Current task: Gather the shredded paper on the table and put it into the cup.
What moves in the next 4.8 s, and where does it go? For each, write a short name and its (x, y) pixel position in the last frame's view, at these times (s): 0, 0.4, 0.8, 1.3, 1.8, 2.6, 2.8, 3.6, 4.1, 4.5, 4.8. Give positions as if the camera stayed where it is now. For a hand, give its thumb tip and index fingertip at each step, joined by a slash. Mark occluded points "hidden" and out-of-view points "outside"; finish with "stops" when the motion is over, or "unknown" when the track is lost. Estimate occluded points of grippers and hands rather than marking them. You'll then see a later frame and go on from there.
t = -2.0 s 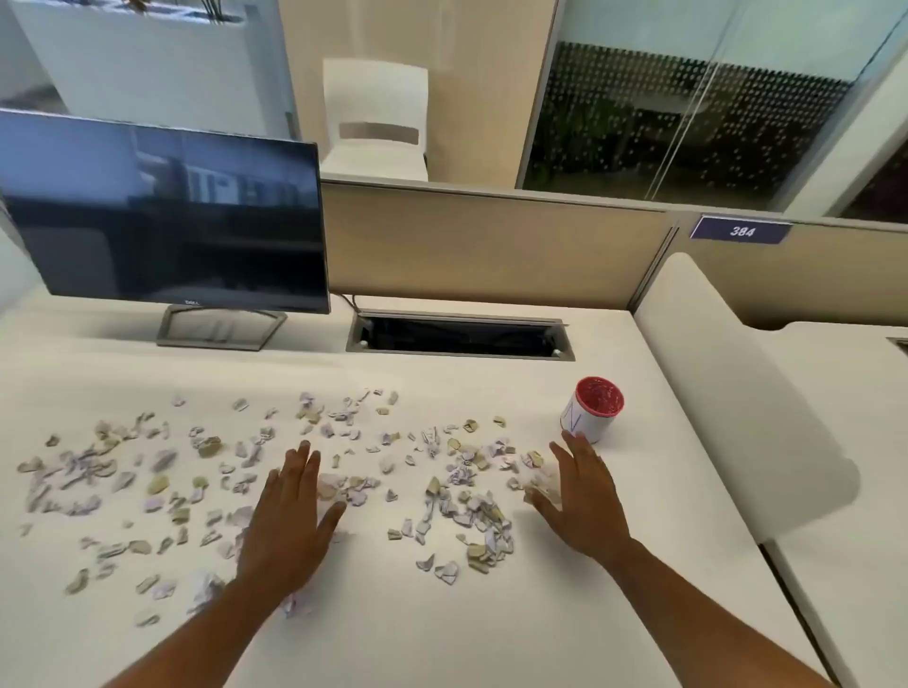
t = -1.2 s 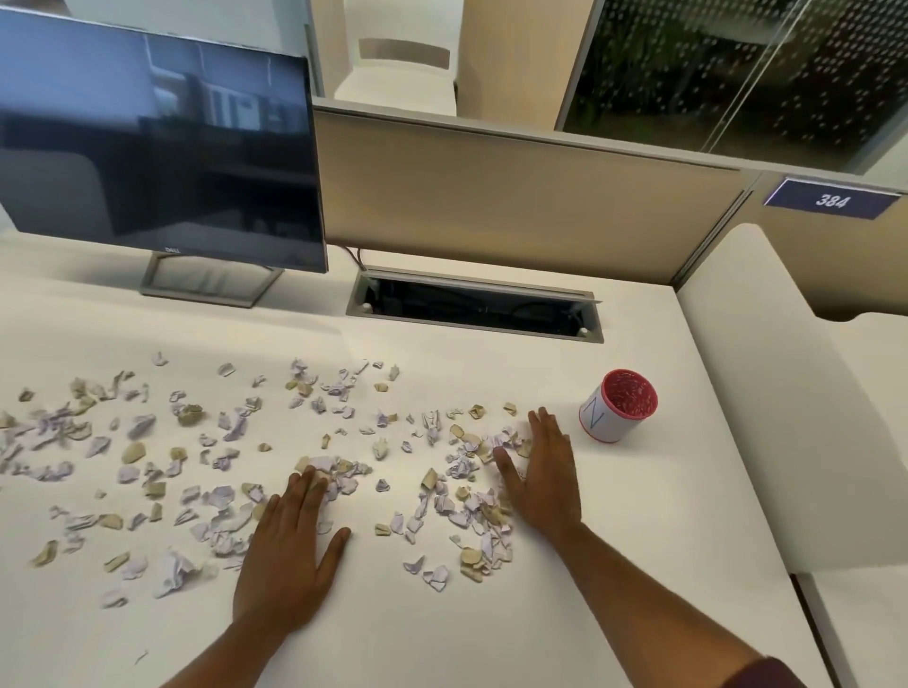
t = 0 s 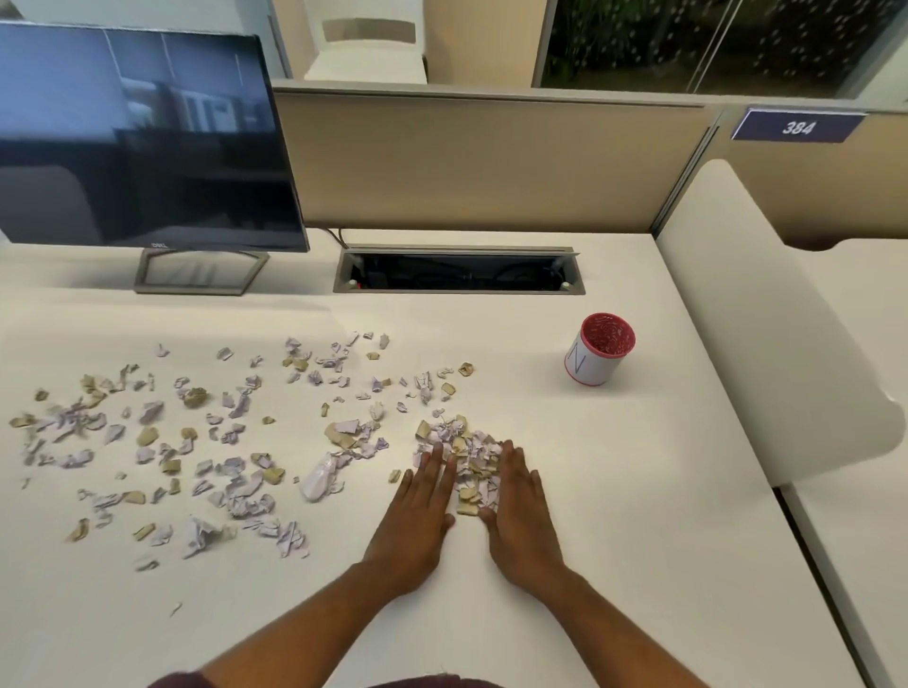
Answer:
shredded paper scraps: (465, 461) (460, 464) (463, 460) (466, 465) (493, 446) (591, 327) (584, 327) (620, 335) (616, 336) (468, 473) (469, 466)
left hand: (448, 510)/(448, 456) (452, 500)/(456, 435) (456, 499)/(458, 460) (449, 471)/(452, 461) (475, 443)/(472, 434) (583, 334)/(573, 328) (581, 332)/(571, 328) (613, 340)/(609, 319) (602, 331)/(620, 313) (479, 373)/(484, 360) (408, 438)/(399, 412)
right hand: (486, 506)/(510, 446) (499, 495)/(467, 443) (492, 475)/(473, 454) (501, 462)/(490, 447) (516, 444)/(515, 429) (601, 320)/(610, 318) (589, 323)/(599, 323) (655, 326)/(644, 318) (654, 355)/(650, 343) (562, 419)/(577, 386) (504, 435)/(507, 400)

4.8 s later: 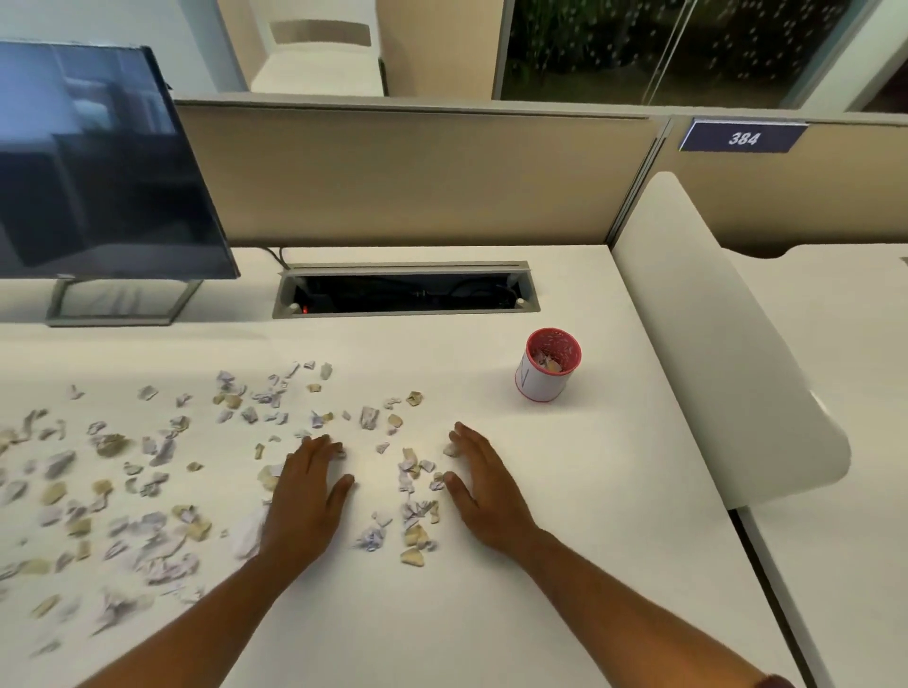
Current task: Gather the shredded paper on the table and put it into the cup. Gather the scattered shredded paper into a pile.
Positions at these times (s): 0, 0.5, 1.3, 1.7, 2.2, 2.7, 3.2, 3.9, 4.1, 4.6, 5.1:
shredded paper scraps: (411, 508) (362, 497) (338, 512) (316, 498) (259, 512) (189, 533) (160, 518) (159, 510) (158, 497) (149, 502) (152, 490)
left hand: (348, 479)/(338, 451) (337, 510)/(327, 465) (262, 529)/(223, 483) (282, 534)/(253, 488) (118, 530)/(91, 495) (71, 576)/(56, 524) (71, 575)/(39, 543) outside outside outside outside
right hand: (450, 472)/(454, 432) (376, 486)/(380, 435) (417, 498)/(434, 462) (320, 529)/(373, 469) (314, 488)/(354, 448) (222, 530)/(277, 479) (165, 555)/(249, 502) outside/(0, 675) (103, 587)/(73, 558) (197, 579)/(289, 516) (145, 532)/(231, 448)

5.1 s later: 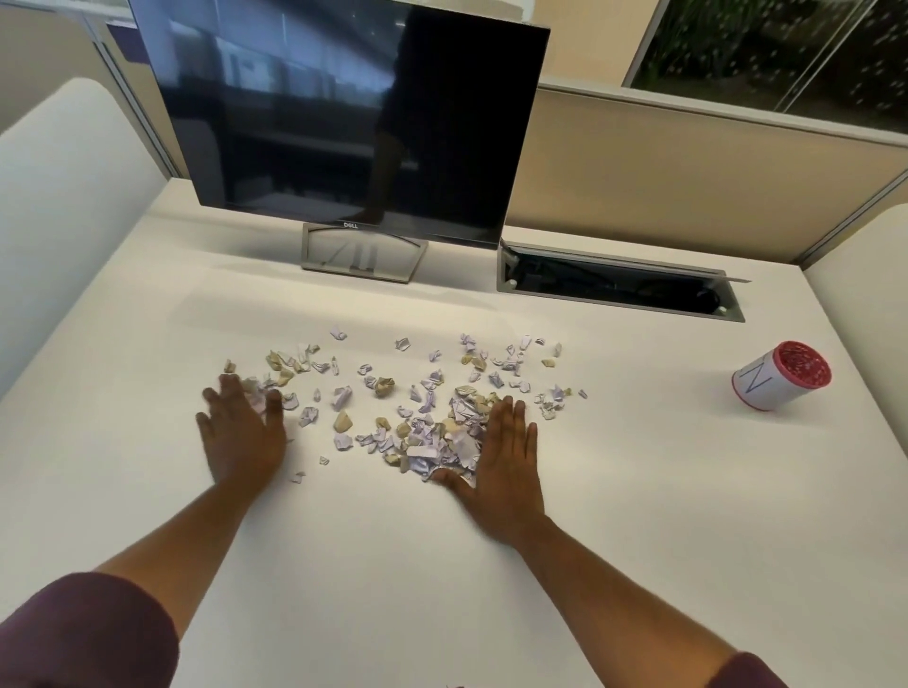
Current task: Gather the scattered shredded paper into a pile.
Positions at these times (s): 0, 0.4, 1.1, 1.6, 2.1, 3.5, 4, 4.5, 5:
shredded paper scraps: (443, 433) (444, 431) (428, 433) (417, 444) (419, 459) (437, 476) (429, 478) (437, 466) (436, 456)
left hand: (268, 395)/(229, 385) (274, 378)/(243, 362) (365, 362)/(361, 338) (339, 376)/(338, 351) (279, 366)/(256, 342) (408, 451)/(386, 409) (383, 520)/(349, 473) (426, 543)/(411, 476) (423, 537)/(434, 499)
right hand: (438, 469)/(501, 406) (552, 385)/(593, 373) (434, 377)/(442, 332) (460, 390)/(456, 361) (390, 351)/(396, 329) (471, 468)/(492, 427) (430, 550)/(490, 453) (458, 543)/(455, 489) (465, 527)/(441, 499)

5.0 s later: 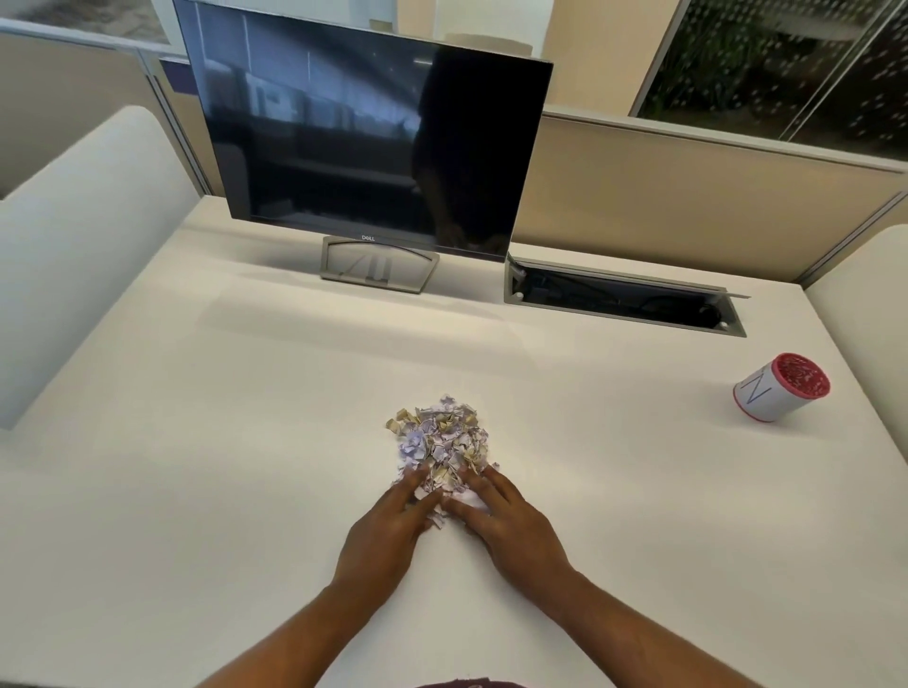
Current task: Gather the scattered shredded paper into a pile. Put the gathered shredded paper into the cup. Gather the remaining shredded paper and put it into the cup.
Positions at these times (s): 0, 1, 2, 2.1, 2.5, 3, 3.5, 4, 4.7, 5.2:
shredded paper scraps: (443, 454) (451, 454) (671, 409) (698, 396) (737, 376) (726, 375) (746, 386) (758, 387) (418, 443) (418, 443)
left hand: (428, 532)/(441, 495) (418, 496)/(438, 487) (716, 406)/(722, 404) (735, 395)/(745, 392) (783, 372)/(788, 365) (779, 360)/(781, 353) (800, 369)/(800, 358) (808, 368)/(822, 353) (674, 390)/(701, 396) (483, 459)/(501, 425)
right hand: (470, 524)/(447, 494) (501, 487)/(501, 469) (749, 420)/(747, 406) (780, 403)/(776, 390) (799, 370)/(798, 364) (823, 368)/(799, 369) (867, 367)/(847, 367) (855, 368)/(840, 372) (785, 425)/(767, 419) (587, 493)/(598, 448)

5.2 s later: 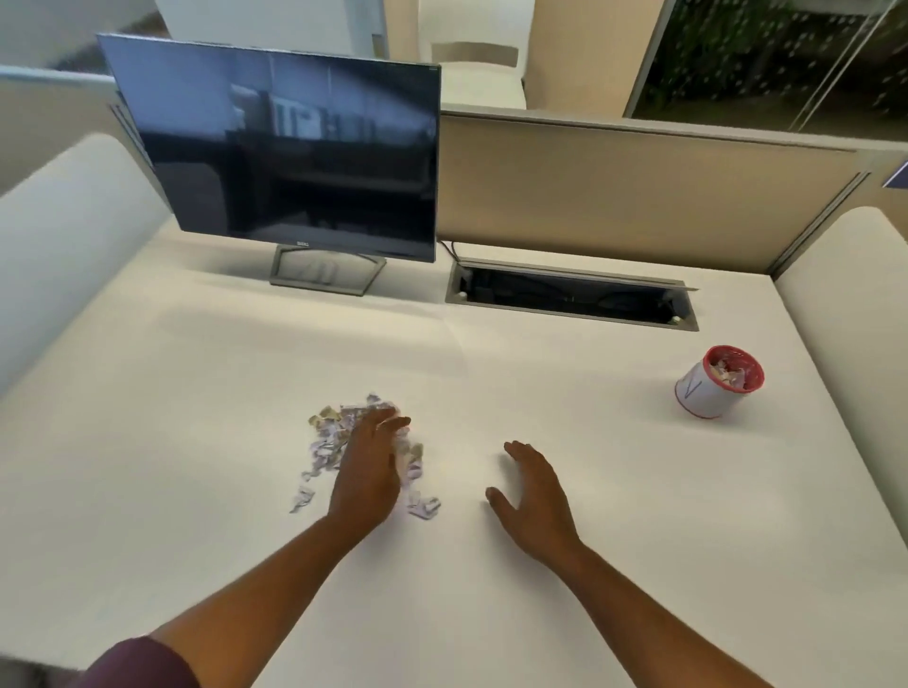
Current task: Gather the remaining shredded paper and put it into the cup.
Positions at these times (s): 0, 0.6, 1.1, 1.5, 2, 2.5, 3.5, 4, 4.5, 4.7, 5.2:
shredded paper scraps: (348, 440) (367, 448) (373, 440) (377, 443) (385, 437) (408, 423) (492, 419) (628, 419) (772, 377) (784, 347) (737, 357)
left hand: (383, 454)/(404, 421) (331, 479)/(297, 423) (354, 477)/(348, 412) (335, 462)/(349, 432) (329, 424)/(334, 410) (391, 425)/(403, 408) (484, 407)/(476, 373) (614, 394)/(635, 373) (766, 341)/(785, 340) (778, 317)/(795, 314) (729, 336)/(738, 331)
right hand: (491, 489)/(510, 445) (348, 488)/(414, 423) (364, 460)/(373, 429) (399, 461)/(379, 434) (404, 427)/(401, 428) (399, 442)/(390, 412) (503, 441)/(465, 405) unknown

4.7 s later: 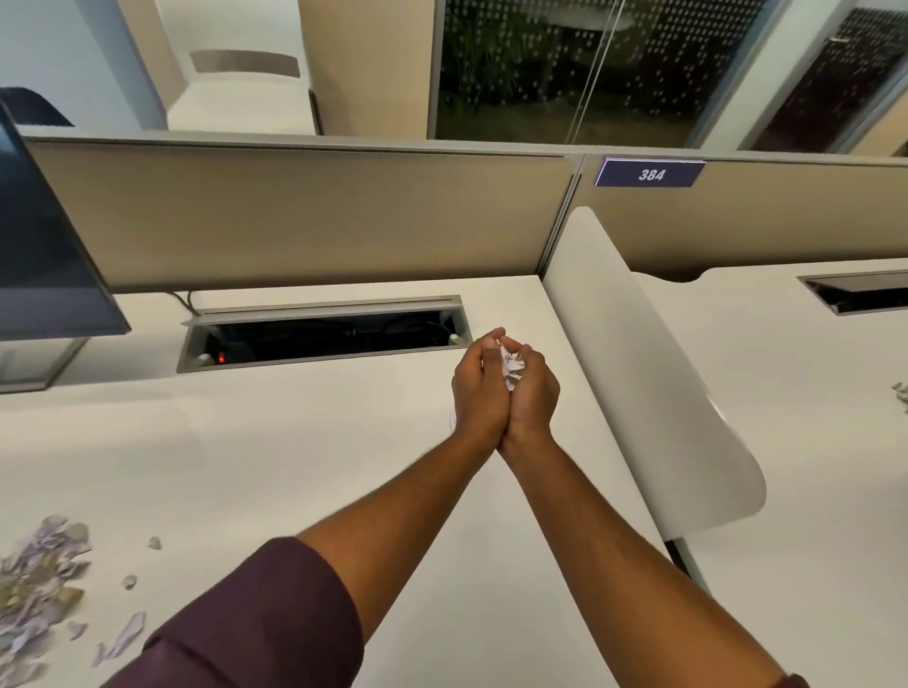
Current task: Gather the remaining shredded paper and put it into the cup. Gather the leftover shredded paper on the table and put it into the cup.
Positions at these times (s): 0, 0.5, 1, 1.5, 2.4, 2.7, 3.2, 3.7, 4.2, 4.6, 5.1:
shredded paper scraps: (511, 367) (487, 379) (487, 392) (485, 390) (479, 394) (482, 388) (487, 387) (25, 607) (25, 607) (25, 607) (59, 591)
left hand: (492, 342)/(510, 334) (469, 362)/(481, 352) (451, 372)/(457, 351) (500, 413)/(475, 365) (492, 420)/(475, 368) (486, 409)/(476, 368) (489, 406)/(477, 368) (480, 430)/(446, 367) (351, 509)/(321, 455) (137, 597)/(92, 543) outside
right hand: (507, 351)/(493, 351) (508, 359)/(490, 352) (534, 366)/(524, 346) (496, 412)/(500, 401) (491, 391)/(484, 384) (466, 418)/(467, 392) (464, 417)/(464, 392) (516, 445)/(523, 431) (364, 542)/(380, 485) (374, 487)/(409, 448) (240, 507)/(280, 467)

